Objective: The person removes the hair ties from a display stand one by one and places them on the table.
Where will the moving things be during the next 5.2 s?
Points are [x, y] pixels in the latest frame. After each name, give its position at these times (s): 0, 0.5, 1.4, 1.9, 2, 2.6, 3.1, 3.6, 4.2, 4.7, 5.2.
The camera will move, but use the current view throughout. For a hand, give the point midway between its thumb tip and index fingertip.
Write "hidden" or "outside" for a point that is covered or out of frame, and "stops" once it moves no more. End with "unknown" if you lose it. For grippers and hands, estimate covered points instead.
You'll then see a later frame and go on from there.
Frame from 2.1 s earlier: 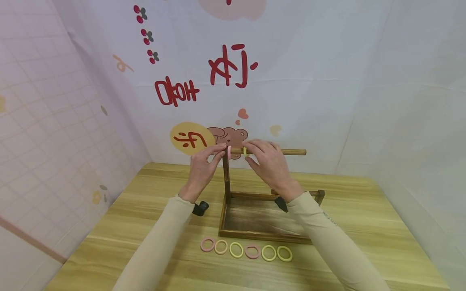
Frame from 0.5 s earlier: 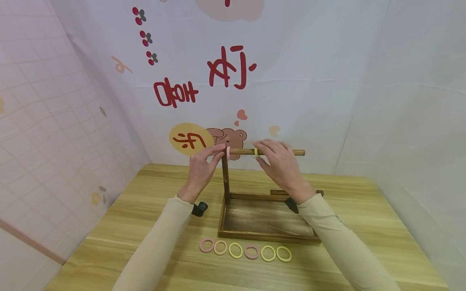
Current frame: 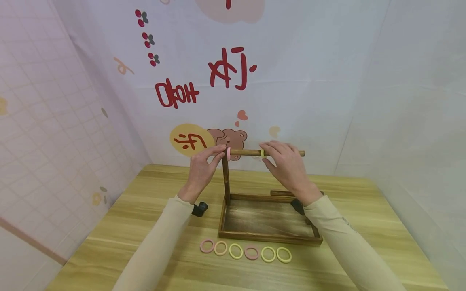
yellow hair tie: [262, 153] [268, 155] [276, 151] [279, 151] [280, 151] [283, 153] [288, 152] [292, 152] [297, 151] [301, 152] [309, 152]
right hand: [262, 153] [268, 156] [278, 151] [279, 152] unknown

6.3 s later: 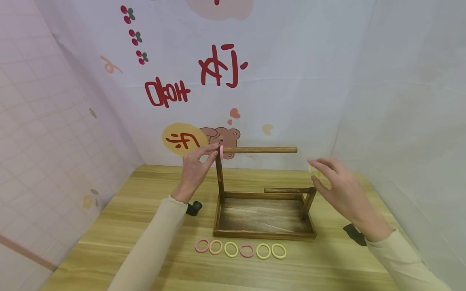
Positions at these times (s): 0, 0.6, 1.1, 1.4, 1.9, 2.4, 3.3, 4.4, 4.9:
yellow hair tie: [313, 172] [310, 188] [304, 204] [302, 213] [300, 225] [296, 237] [295, 247] stops
right hand: [313, 171] [310, 188] [304, 204] [299, 213] [298, 226] [296, 239] [293, 250] [290, 234] [272, 209]

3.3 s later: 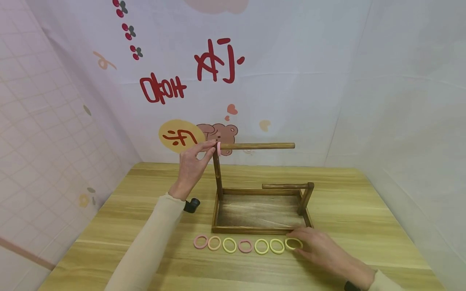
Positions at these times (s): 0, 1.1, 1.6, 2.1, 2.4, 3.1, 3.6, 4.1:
right hand: [291, 245] [289, 230] [270, 205] [248, 184] [240, 172] [224, 157] [219, 152] [218, 151]

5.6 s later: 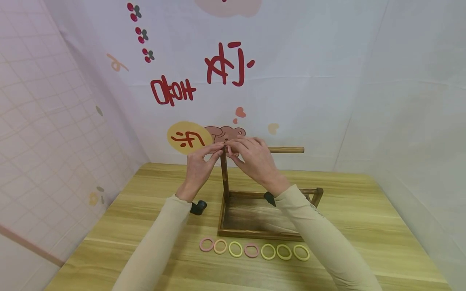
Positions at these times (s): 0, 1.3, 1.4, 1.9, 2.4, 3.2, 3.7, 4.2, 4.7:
light pink hair tie: [229, 150] [242, 150] [243, 150] [248, 150] [252, 150] [260, 150] [265, 150] [268, 150] [273, 150]
right hand: [229, 149] [242, 149] [243, 149] [248, 149] [253, 149] [260, 150] [264, 151] [269, 151] [274, 150]

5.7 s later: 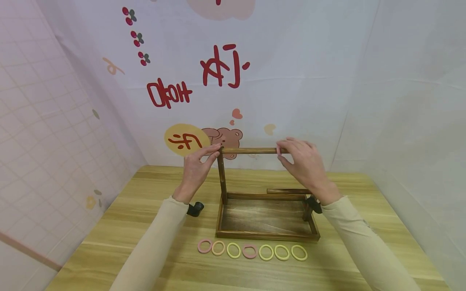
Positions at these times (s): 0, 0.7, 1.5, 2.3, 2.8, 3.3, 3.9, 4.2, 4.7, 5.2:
light pink hair tie: [278, 150] [283, 151] [289, 151] [294, 151] [302, 150] [315, 159] [325, 181] [325, 193] [325, 213] [322, 231]
right hand: [279, 151] [284, 151] [289, 153] [295, 153] [303, 155] [316, 160] [325, 181] [323, 192] [321, 213] [322, 232]

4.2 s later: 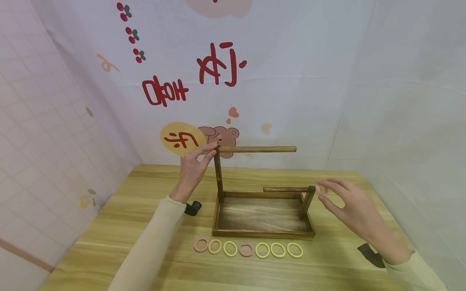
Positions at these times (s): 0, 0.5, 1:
light pink hair tie: [321, 191] [321, 211] [318, 229]
right hand: [319, 191] [318, 211] [318, 229]

